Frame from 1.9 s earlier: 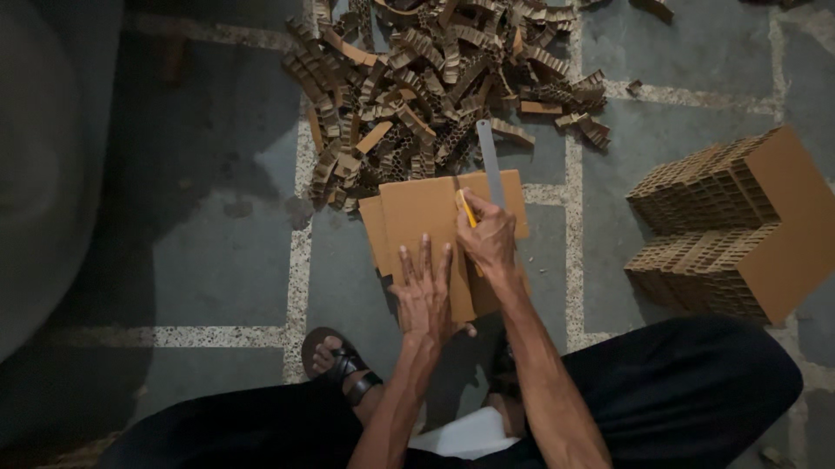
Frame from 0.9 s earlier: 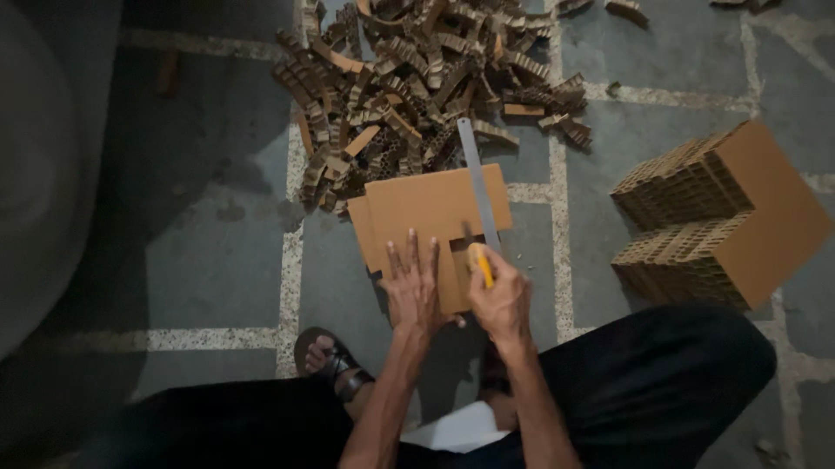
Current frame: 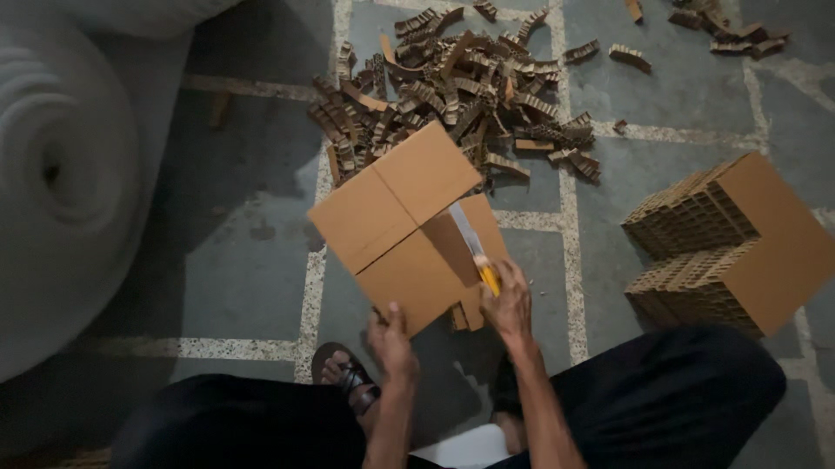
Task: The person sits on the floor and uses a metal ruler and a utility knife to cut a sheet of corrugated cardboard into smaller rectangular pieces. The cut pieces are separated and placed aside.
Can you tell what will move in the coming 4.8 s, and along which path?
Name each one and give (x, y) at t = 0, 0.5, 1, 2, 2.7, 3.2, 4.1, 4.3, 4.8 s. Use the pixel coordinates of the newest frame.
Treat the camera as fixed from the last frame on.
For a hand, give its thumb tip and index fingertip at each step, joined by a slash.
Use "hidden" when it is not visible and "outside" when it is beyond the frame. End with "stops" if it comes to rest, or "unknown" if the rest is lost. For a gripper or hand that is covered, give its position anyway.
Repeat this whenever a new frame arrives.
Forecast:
scored L-shaped honeycomb cardboard piece: (398, 224) (454, 272) (456, 326) (459, 334) (483, 333) (489, 329) (474, 343) (468, 363) (481, 349)
narrow honeycomb cardboard strip: hidden hidden hidden hidden (508, 345) (517, 343) (491, 324) (493, 330) (508, 308)
left hand: (390, 294)/(386, 282) (398, 314)/(318, 311) (440, 342)/(446, 320) (457, 367)/(443, 340) (485, 422)/(469, 370) (485, 410)/(478, 390) (473, 386)/(470, 368) (477, 393)/(471, 376) (491, 393)/(487, 367)
right hand: (484, 282)/(496, 258) (509, 321)/(517, 289) (544, 309)/(499, 309) (553, 289)/(483, 292) (500, 360)/(478, 328) (486, 365)/(471, 342) (506, 361)/(496, 297) (501, 350)/(486, 326) (491, 332)/(516, 286)

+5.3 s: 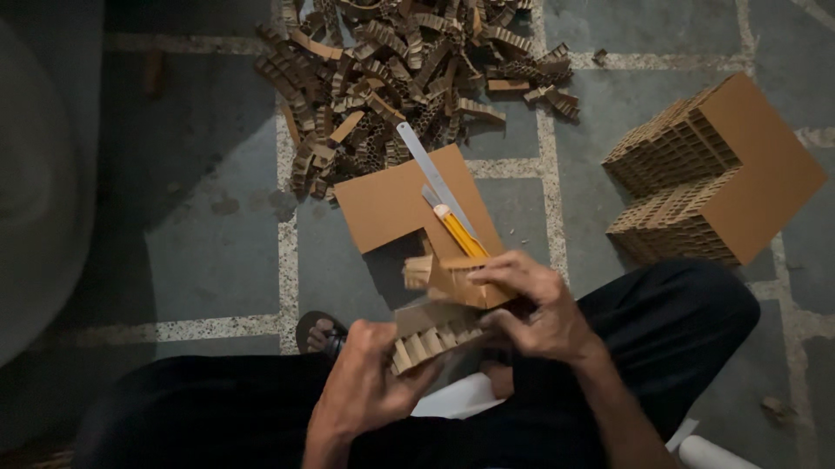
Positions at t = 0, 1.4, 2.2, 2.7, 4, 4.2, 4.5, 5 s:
scored L-shaped honeycomb cardboard piece: (441, 317) (435, 316) (429, 310) (433, 288) (435, 292) (431, 294) (446, 293) (393, 250)
narrow honeycomb cardboard strip: (470, 284) (485, 262) (546, 205) hidden hidden hidden hidden hidden
short honeycomb cardboard strip: hidden hidden hidden hidden (456, 303) (459, 304) (540, 236) hidden
left hand: (442, 362)/(438, 341) (438, 367)/(429, 341) (409, 374)/(405, 350) (437, 304)/(426, 257) (477, 356)/(457, 307) (467, 352)/(452, 325) (483, 350)/(471, 308) (394, 298)/(329, 231)
right hand: (492, 310)/(480, 273) (467, 263)/(469, 253) (539, 221)/(537, 221) (448, 316)/(446, 253) (456, 318)/(451, 278) (467, 315)/(461, 288) (566, 217)/(545, 215) (517, 242)/(526, 213)

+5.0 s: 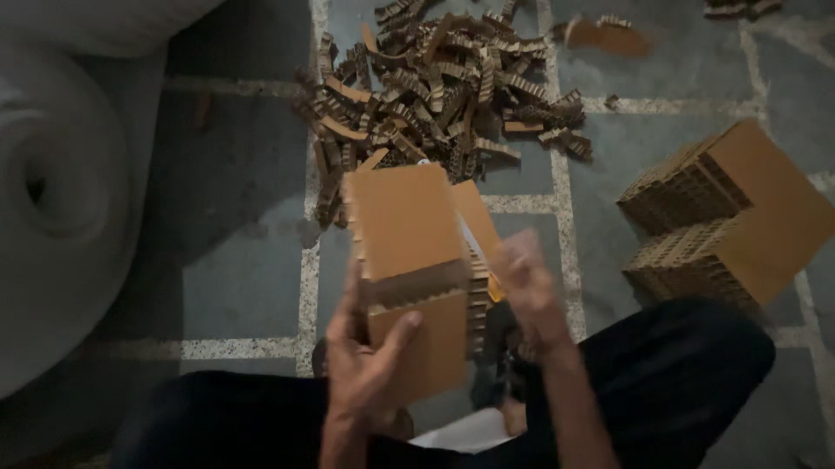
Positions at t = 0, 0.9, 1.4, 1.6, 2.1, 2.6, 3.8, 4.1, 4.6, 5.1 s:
yellow utility knife: (494, 288) (494, 288) (453, 245) (464, 239) (430, 209) (421, 204) (477, 293) (465, 301) (468, 297) (449, 290)
metal ruler: (470, 238) (470, 238) (470, 238) (470, 238) (470, 238) (470, 238) (470, 238) (470, 238) (450, 215) (446, 216)
scored L-shaped honeycomb cardboard piece: (411, 278) (278, 258) stops
left hand: (413, 320)/(357, 256) (258, 279)/(194, 233) (418, 270)/(384, 196) (410, 252)/(397, 193) (402, 250)/(398, 188) (402, 259)/(397, 189) (402, 253)/(400, 194) (396, 244)/(402, 191) (402, 264)/(400, 194) (435, 261)/(408, 190)
right hand: (529, 273)/(538, 246) (311, 340)/(319, 350) (458, 262)/(473, 237) (469, 255)/(477, 239) (431, 223)/(432, 203) (427, 216)/(422, 203) (449, 311)/(497, 270) (450, 309)/(497, 271) (460, 297)/(483, 273) (452, 292)/(448, 274)

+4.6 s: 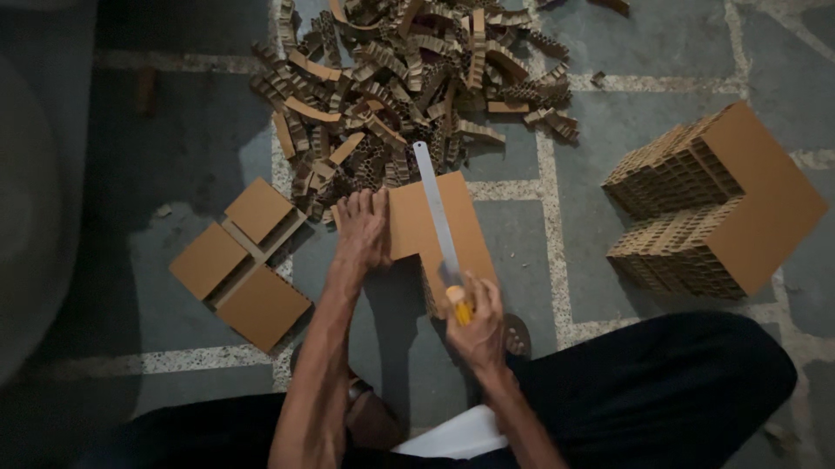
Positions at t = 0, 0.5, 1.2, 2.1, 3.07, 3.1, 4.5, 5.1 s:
yellow utility knife: (458, 302) (437, 295) (481, 307) (467, 313) stops
metal ruler: (437, 215) (432, 215) (417, 236) stops
left hand: (384, 266)/(379, 189) (420, 262)/(388, 185) (424, 264)/(398, 193) (427, 265)/(400, 193) (426, 265)/(400, 193) (426, 266)/(400, 194) (427, 266)/(375, 181) (426, 266)/(389, 184)
right hand: (449, 303)/(473, 276) (440, 297)/(435, 278) (457, 303)/(460, 298) (452, 315)/(454, 306) stops

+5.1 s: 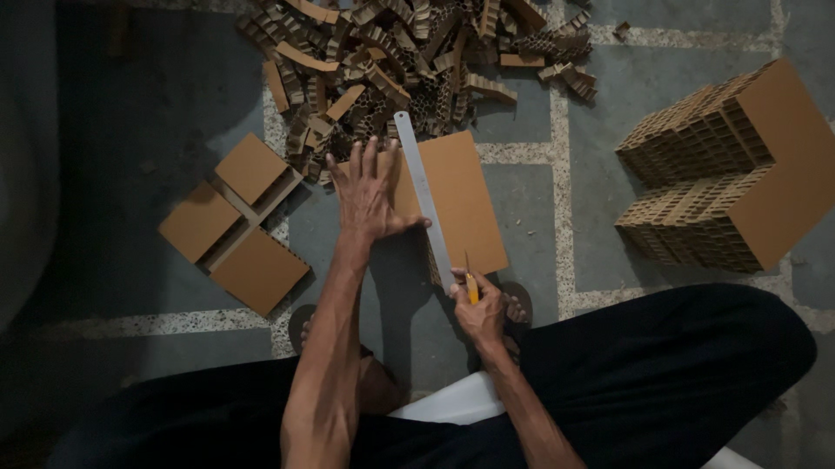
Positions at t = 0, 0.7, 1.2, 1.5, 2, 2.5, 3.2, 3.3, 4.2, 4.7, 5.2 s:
yellow utility knife: (471, 287) (472, 287) (472, 285) (472, 284) (473, 285) (473, 285) (473, 285) (472, 285) (471, 286) (471, 283) (459, 238)
left hand: (431, 234)/(393, 143) (431, 233)/(405, 154) (433, 234)/(403, 152) (430, 252)/(403, 152) (430, 256)/(404, 153) (430, 257)/(404, 154) (431, 256)/(404, 153) (431, 258)/(404, 153) (430, 257)/(403, 152) (430, 255)/(404, 152) (423, 237)/(402, 153)
right hand: (456, 287)/(456, 270) (457, 288)/(455, 270) (459, 286)/(458, 269) (458, 286)/(456, 271) (457, 286)/(457, 270) (460, 286)/(457, 268) (460, 286)/(456, 268) (459, 286)/(456, 269) (459, 285)/(456, 267) (456, 284)/(455, 266) (456, 245)/(464, 218)

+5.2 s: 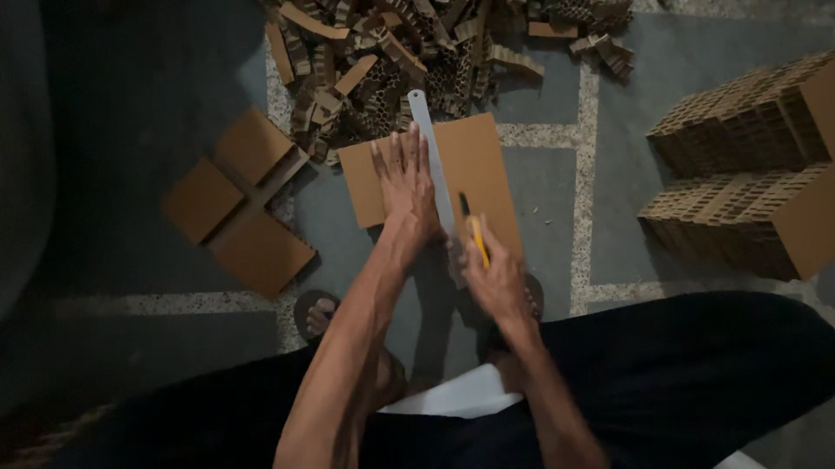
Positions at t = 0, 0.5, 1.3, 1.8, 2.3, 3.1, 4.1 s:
yellow utility knife: (476, 237) (451, 164) (462, 201) (489, 302) (500, 299) (518, 307) (444, 157)
metal ruler: (438, 189) (438, 189) (438, 189) (438, 189) (438, 189) (471, 183) (463, 168)
left hand: (436, 231)/(418, 140) (432, 216)/(417, 134) (431, 204)/(419, 118) (438, 237)/(418, 135) (444, 241)/(418, 135) (411, 220)/(402, 135) (407, 215)/(398, 131)
right hand: (472, 245)/(482, 215) (445, 162)/(446, 138) (459, 198)/(452, 180) (485, 302)/(481, 273) (482, 291)/(497, 284) (505, 275)/(517, 277) (446, 160)/(444, 142)

